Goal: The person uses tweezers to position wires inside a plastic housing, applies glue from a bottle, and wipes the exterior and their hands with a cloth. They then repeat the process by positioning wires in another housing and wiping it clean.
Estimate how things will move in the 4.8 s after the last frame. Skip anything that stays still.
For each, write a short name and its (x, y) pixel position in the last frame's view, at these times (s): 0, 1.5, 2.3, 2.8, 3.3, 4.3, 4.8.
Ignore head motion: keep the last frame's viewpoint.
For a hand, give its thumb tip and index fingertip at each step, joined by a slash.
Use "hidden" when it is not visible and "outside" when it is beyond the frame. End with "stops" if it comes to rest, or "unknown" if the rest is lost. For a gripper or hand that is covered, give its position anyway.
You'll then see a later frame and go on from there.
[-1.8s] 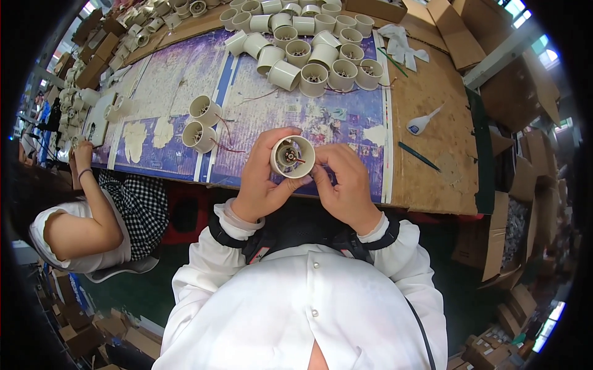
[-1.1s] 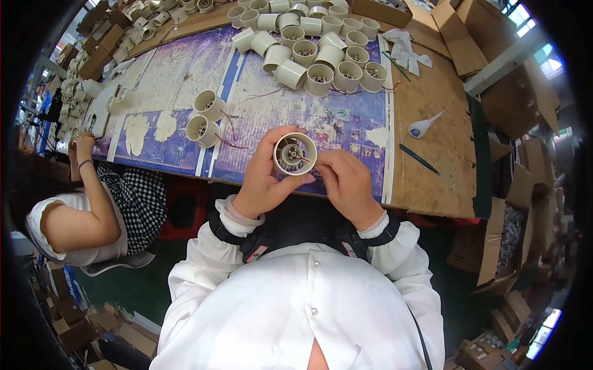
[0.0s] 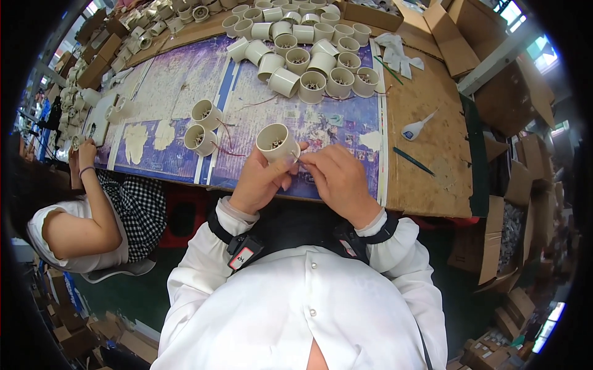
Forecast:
cream plastic housing with wires: (277, 144) (289, 162) stops
dark green tweezers: (413, 161) (368, 153) (321, 156) (319, 153) (321, 154) (321, 153) (323, 158)
left hand: (290, 154)/(287, 135) (303, 175)/(291, 144) unknown
right hand: (314, 168)/(310, 160) (353, 162)/(357, 157) (311, 162)/(315, 152) (309, 162)/(313, 150) (309, 162)/(314, 149) (309, 160)/(313, 152) (306, 162)/(311, 153)

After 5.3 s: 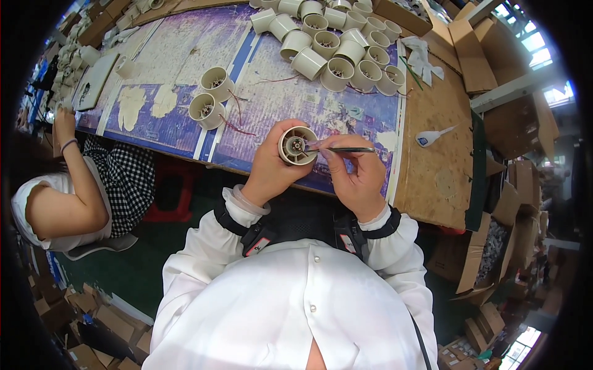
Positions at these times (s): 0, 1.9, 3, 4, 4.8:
cream plastic housing with wires: (299, 145) hidden (279, 132) (269, 114) (274, 120)
dark green tweezers: (340, 150) (339, 148) (411, 181) stops
small white glue bottle: (428, 138) (428, 138) (428, 138) (366, 156) (373, 160)
right hand: (326, 154)/(333, 144) (324, 150)/(329, 143) (424, 153)/(434, 148) (370, 159)/(362, 150) (372, 161)/(372, 154)

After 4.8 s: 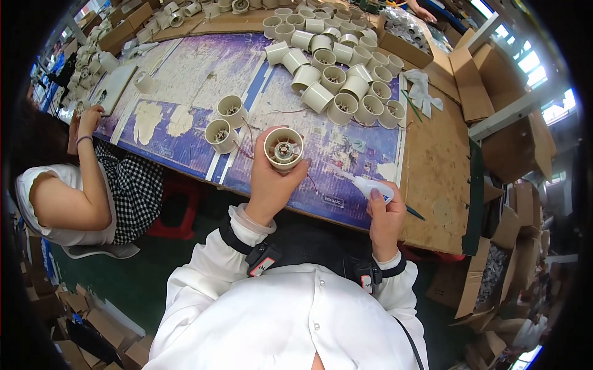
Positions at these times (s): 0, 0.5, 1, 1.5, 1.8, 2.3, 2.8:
cream plastic housing with wires: (284, 149) (287, 154) (296, 163) (296, 168) (296, 168) (293, 167) (291, 166)
small white glue bottle: (372, 189) (370, 191) (371, 202) stops
left hand: (306, 165)/(285, 130) (308, 168)/(286, 135) (310, 176)/(291, 144) (308, 179)/(292, 149) (308, 180)/(292, 149) (308, 180)/(290, 147) (306, 179)/(286, 148)
right hand: (372, 190)/(372, 183) (370, 193)/(371, 186) (367, 204)/(373, 197) stops

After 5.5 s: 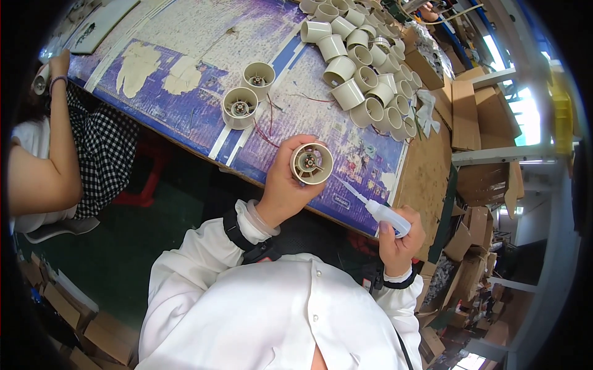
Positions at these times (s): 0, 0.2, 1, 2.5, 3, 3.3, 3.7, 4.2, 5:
cream plastic housing with wires: hidden (311, 164) (315, 156) (228, 115) stops
small white glue bottle: (387, 217) (399, 214) (427, 203) (434, 212) (424, 208) stops
white wiping cloth: (426, 113) (426, 113) (426, 113) (426, 113) (426, 113) (426, 113) (437, 137) (410, 263) (337, 239)

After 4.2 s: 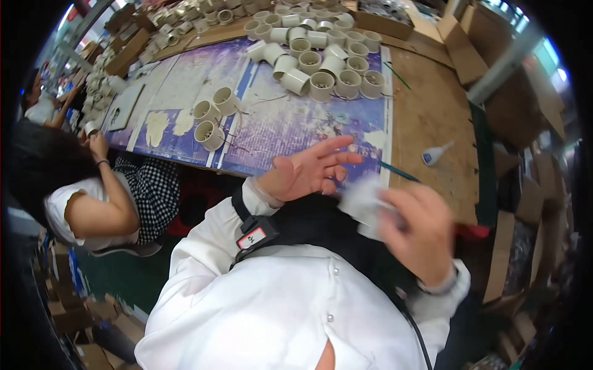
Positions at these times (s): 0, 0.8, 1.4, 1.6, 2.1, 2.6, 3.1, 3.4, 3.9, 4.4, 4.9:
cream plastic housing with wires: (209, 135) (209, 135) (209, 135) (209, 135) (209, 135) (214, 134) (216, 139) (222, 140) (226, 143) (241, 152) hidden
white wiping cloth: (368, 205) (283, 197) (290, 189) (292, 199) (326, 169) (301, 161) (272, 162) (250, 172) (247, 164) (254, 170) (255, 175)
left hand: (267, 155)/(352, 140) (301, 183)/(312, 172) (304, 187)/(313, 179) (302, 191)/(307, 187) (248, 174)/(252, 147) (216, 144)/(202, 120) (201, 145)/(208, 123) (214, 145)/(214, 126) (233, 155)/(213, 132) (252, 161)/(229, 138) unknown
right hand: (394, 214)/(391, 198) (296, 179)/(294, 166) (299, 170)/(293, 167) (301, 173)/(295, 170) (341, 143)/(333, 137) (312, 141)/(303, 145) (276, 163)/(275, 153) (256, 166)/(260, 157) (250, 152)/(255, 142) (268, 152)/(266, 144) (271, 154)/(264, 146)

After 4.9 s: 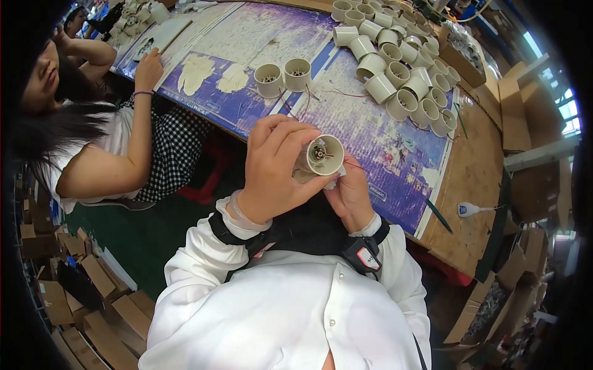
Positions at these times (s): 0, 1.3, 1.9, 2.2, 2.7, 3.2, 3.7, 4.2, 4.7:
cream plastic housing with wires: hidden (292, 130) (292, 128) (299, 133) (307, 144) (303, 140) (307, 148) (303, 144) (274, 118)
white wiping cloth: (315, 176) (311, 164) (309, 164) (316, 165) (312, 176) (317, 173) (317, 176) (307, 180) (332, 189)
right hand: (332, 154)/(325, 142) (334, 152)/(336, 138) (328, 150)/(330, 137) (323, 152)/(328, 138) (327, 157)/(330, 144) (327, 160)/(331, 138) (327, 159)/(330, 144) (328, 156)/(327, 147) (351, 156)/(344, 146)

